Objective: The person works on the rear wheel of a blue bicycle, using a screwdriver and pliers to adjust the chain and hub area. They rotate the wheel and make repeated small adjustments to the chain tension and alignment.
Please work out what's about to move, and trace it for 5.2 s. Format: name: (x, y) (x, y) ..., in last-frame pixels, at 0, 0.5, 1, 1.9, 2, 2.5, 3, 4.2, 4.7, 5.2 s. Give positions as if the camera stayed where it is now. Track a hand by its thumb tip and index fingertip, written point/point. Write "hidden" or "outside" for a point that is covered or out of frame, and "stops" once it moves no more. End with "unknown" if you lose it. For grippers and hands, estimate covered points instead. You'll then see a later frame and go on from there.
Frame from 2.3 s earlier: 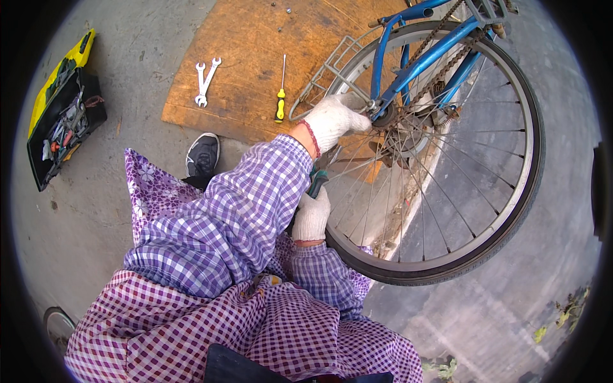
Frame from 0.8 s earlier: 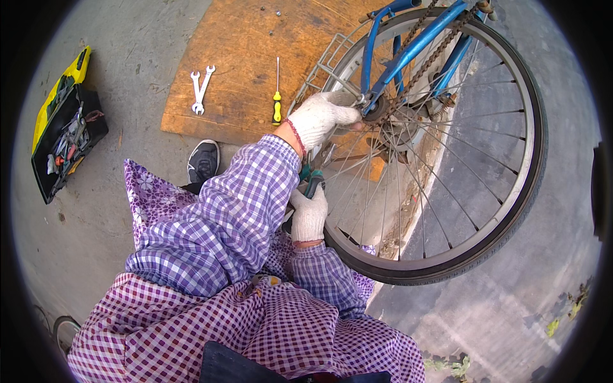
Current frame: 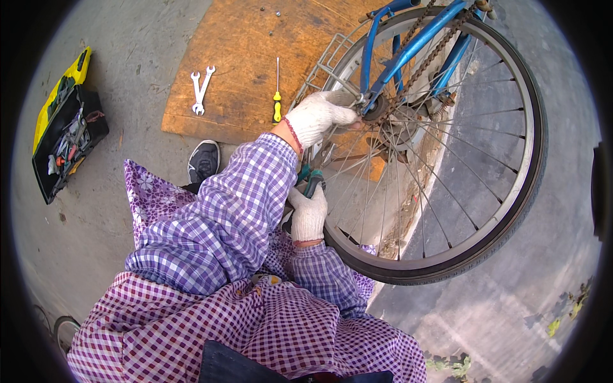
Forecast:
green-handled pliers: (310, 178) (305, 186) (307, 197) (188, 66) stops
left hand: (355, 115)/(355, 101) (330, 103)/(327, 95) (357, 69)/(346, 62) unknown
right hand: (291, 189)/(300, 180) (289, 201)/(299, 202) (305, 214)/(310, 217) unknown

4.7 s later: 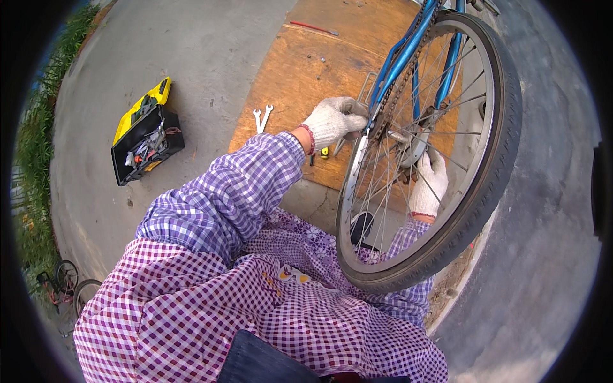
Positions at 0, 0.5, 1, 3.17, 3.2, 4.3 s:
left hand: (364, 122)/(364, 117) (363, 126)/(366, 122) (366, 124)/(368, 118) (384, 127)/(384, 124) (385, 124)/(384, 122) (432, 20)/(424, 15)
right hand: (426, 151)/(428, 145) (426, 153)/(427, 146) (426, 152)/(427, 145) (437, 157)/(441, 149) (438, 155)/(443, 147) (450, 143)/(453, 132)

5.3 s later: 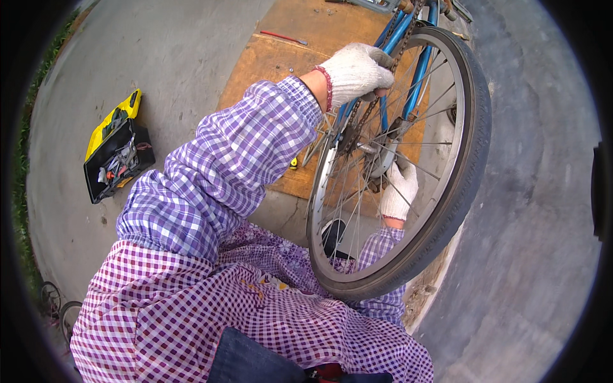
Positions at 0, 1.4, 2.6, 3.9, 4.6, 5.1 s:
left hand: (391, 79)/(390, 74) (342, 87)/(345, 85) (332, 88)/(336, 86) (309, 174)/(309, 173) (387, 153)/(389, 136) (365, 149)/(360, 147)
right hand: (393, 159)/(397, 152) (352, 175)/(353, 170) (354, 174)/(354, 172) (286, 223)/(288, 219) (335, 222)/(330, 217) (362, 201)/(350, 199)

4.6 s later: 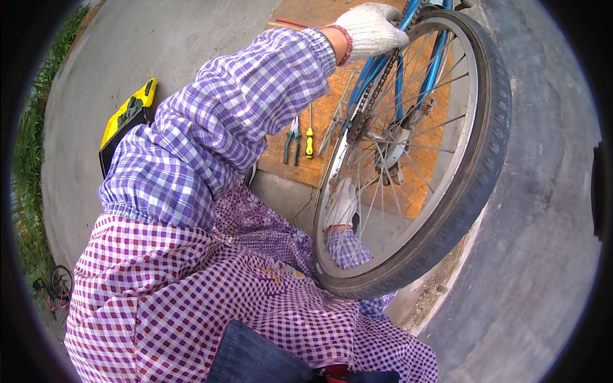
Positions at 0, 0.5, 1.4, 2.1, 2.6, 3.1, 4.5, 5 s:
left hand: (396, 38)/(394, 30) (369, 37)/(363, 44) (393, 49)/(384, 47) (432, 64)/(424, 69) (435, 65)/(429, 71) (425, 56)/(418, 63) (396, 33)/(393, 38) (397, 25)/(395, 32)
right hand: (345, 180)/(338, 175) (377, 136)/(361, 137) (384, 136)/(370, 135) (414, 138)/(398, 142) (417, 139)/(400, 142) (414, 140)/(397, 142) (387, 123)/(374, 126) (386, 121)/(373, 124)

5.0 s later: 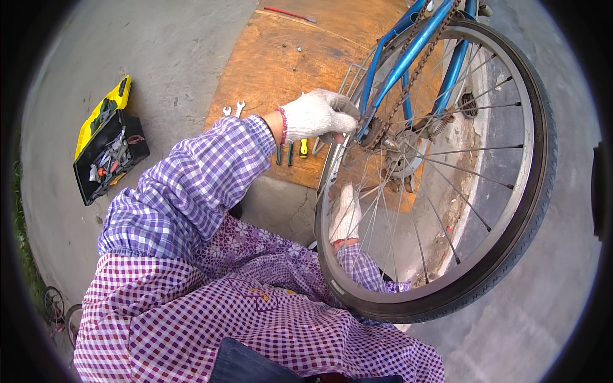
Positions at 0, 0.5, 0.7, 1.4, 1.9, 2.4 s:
small metal axle nut: (295, 69) (295, 69) (295, 69) (295, 86) (296, 139) (425, 221)
left hand: (353, 124)/(355, 120) (295, 102)/(291, 99) (259, 68)/(254, 62) (169, 84)/(171, 79) (294, 130)/(297, 122) (420, 227)/(428, 208)
right hand: (349, 187)/(340, 183) (369, 216)/(357, 202) (363, 242)/(348, 225) (272, 244)/(267, 234) (352, 253)/(342, 244) (397, 250)/(390, 239)

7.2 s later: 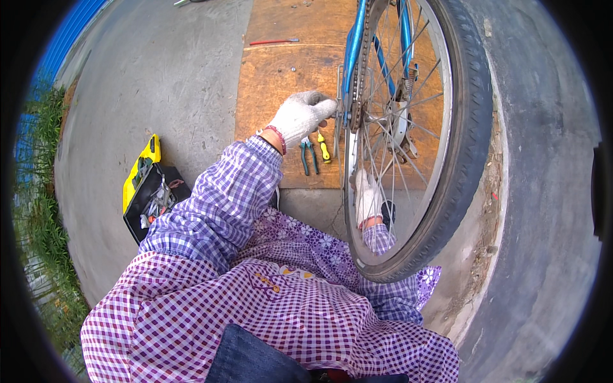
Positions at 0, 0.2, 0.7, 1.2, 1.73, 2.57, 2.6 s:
small metal axle nut: (336, 110) (347, 124) (362, 140) (356, 139) stops
left hand: (332, 104)/(328, 115) (347, 120)/(339, 129) (362, 132)/(353, 139) (357, 129)/(349, 142) stops

